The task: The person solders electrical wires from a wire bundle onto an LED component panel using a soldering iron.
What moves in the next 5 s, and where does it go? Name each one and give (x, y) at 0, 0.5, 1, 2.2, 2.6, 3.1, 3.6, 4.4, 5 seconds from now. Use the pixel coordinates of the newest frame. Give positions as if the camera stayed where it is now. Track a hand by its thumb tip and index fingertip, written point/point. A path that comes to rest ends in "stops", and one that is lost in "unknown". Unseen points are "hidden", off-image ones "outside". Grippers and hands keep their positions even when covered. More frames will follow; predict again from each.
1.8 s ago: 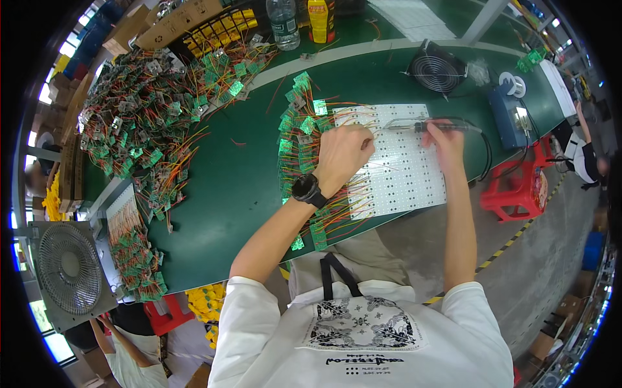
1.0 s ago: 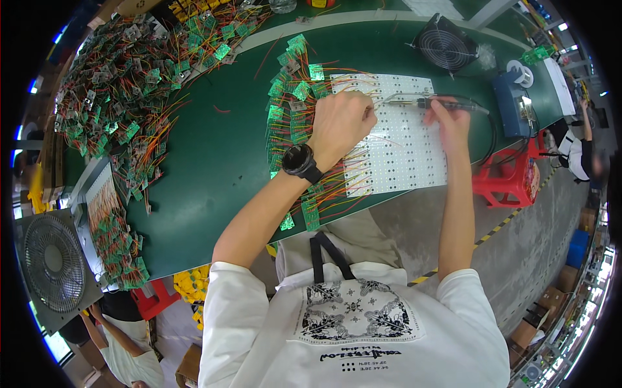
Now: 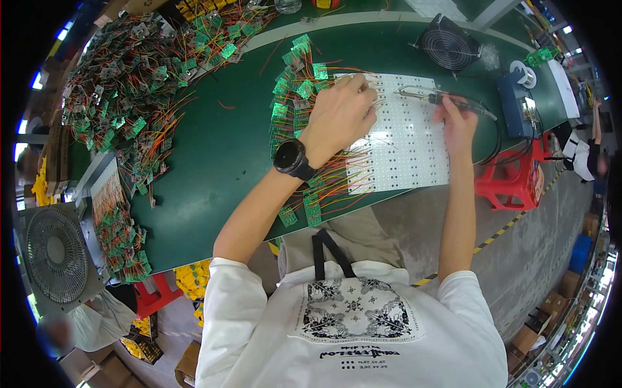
left hand: (371, 108)/(368, 102) (380, 131)/(379, 124) (385, 120)/(383, 114) (374, 109)/(371, 108) (375, 109)/(372, 107) (375, 108)/(371, 107) (375, 109)/(371, 108) (369, 111)/(366, 94) (159, 167)/(152, 163)

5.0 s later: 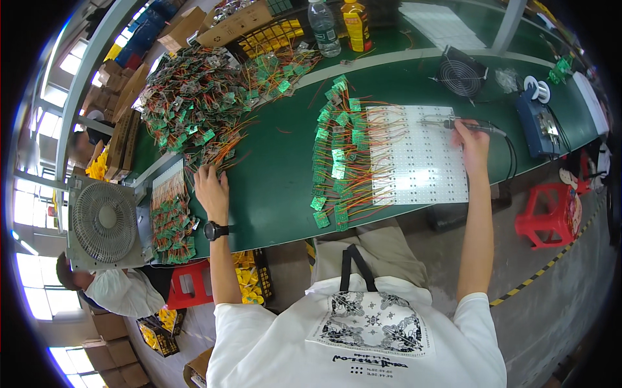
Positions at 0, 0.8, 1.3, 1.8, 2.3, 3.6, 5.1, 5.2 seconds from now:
soldering iron: (455, 124) (455, 124) (457, 123) (458, 124) (458, 124) hidden hidden (451, 137)
small green circuit board with wires: hidden hidden (292, 185) (278, 186) (269, 177) stops
small green circuit board with wires: hidden (222, 148) (242, 160) (261, 172) (278, 157) hidden hidden hidden
left hand: (222, 171)/(216, 166) (237, 134)/(236, 133) (276, 189)/(277, 180) (287, 187)/(284, 177) (278, 166)/(272, 171) (401, 139)/(400, 137) stops

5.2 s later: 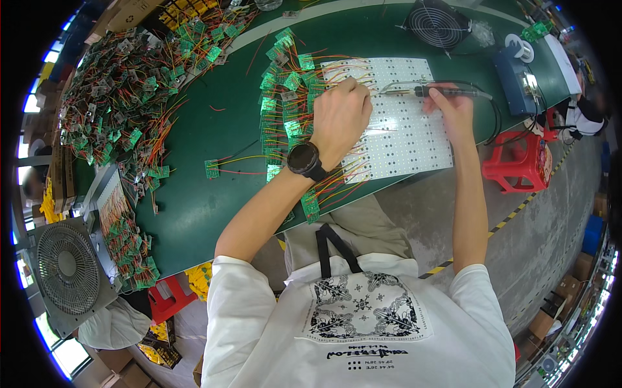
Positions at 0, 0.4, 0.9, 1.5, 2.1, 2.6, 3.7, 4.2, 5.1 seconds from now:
left hand: (366, 99)/(363, 96) (367, 102)/(363, 95) (374, 131)/(368, 123) (372, 100)/(371, 92) (364, 101)/(363, 100) (364, 103)/(360, 102) (364, 103)/(360, 101) (364, 103)/(361, 102) (231, 168)/(229, 153)

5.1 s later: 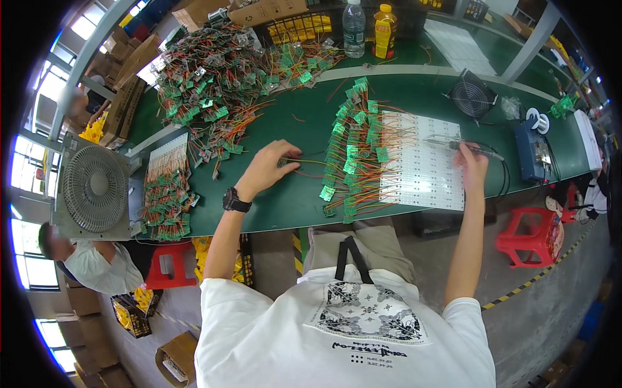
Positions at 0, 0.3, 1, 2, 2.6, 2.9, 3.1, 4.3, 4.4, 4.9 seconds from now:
small green circuit board with wires: (283, 161) (274, 166) (289, 182) hidden hidden hidden hidden hidden hidden hidden
left hand: (296, 164)/(298, 153) (286, 163)/(286, 158) (300, 174)/(300, 173) (407, 153)/(411, 151) (409, 148)/(407, 148) (407, 148)/(403, 149) (407, 149)/(403, 149) (415, 149)/(409, 146) (413, 158)/(408, 152) (412, 155)/(410, 152)

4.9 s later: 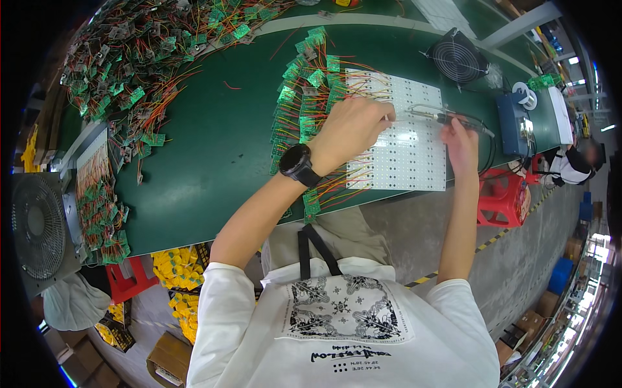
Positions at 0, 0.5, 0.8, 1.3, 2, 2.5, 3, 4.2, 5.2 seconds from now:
small green circuit board with wires: hidden hidden hidden hidden hidden hidden (148, 142) (184, 200) hidden
right hand: (455, 118)/(450, 113) (448, 125)/(445, 118) (445, 128)/(442, 120) (444, 128)/(441, 120) (444, 129)/(441, 121) (447, 123)/(445, 116) stops

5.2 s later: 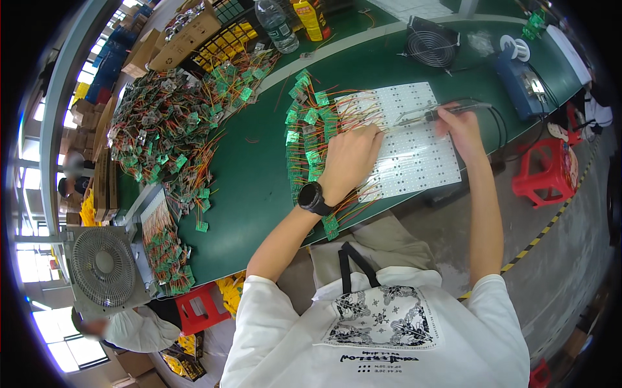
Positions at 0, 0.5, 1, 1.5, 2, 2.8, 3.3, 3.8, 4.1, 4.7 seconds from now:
right hand: (442, 111)/(439, 110) (438, 119)/(435, 114) (436, 122)/(434, 117) (435, 122)/(433, 117) (436, 121)/(434, 116) (441, 114)/(437, 110) (441, 116)/(438, 112) stops

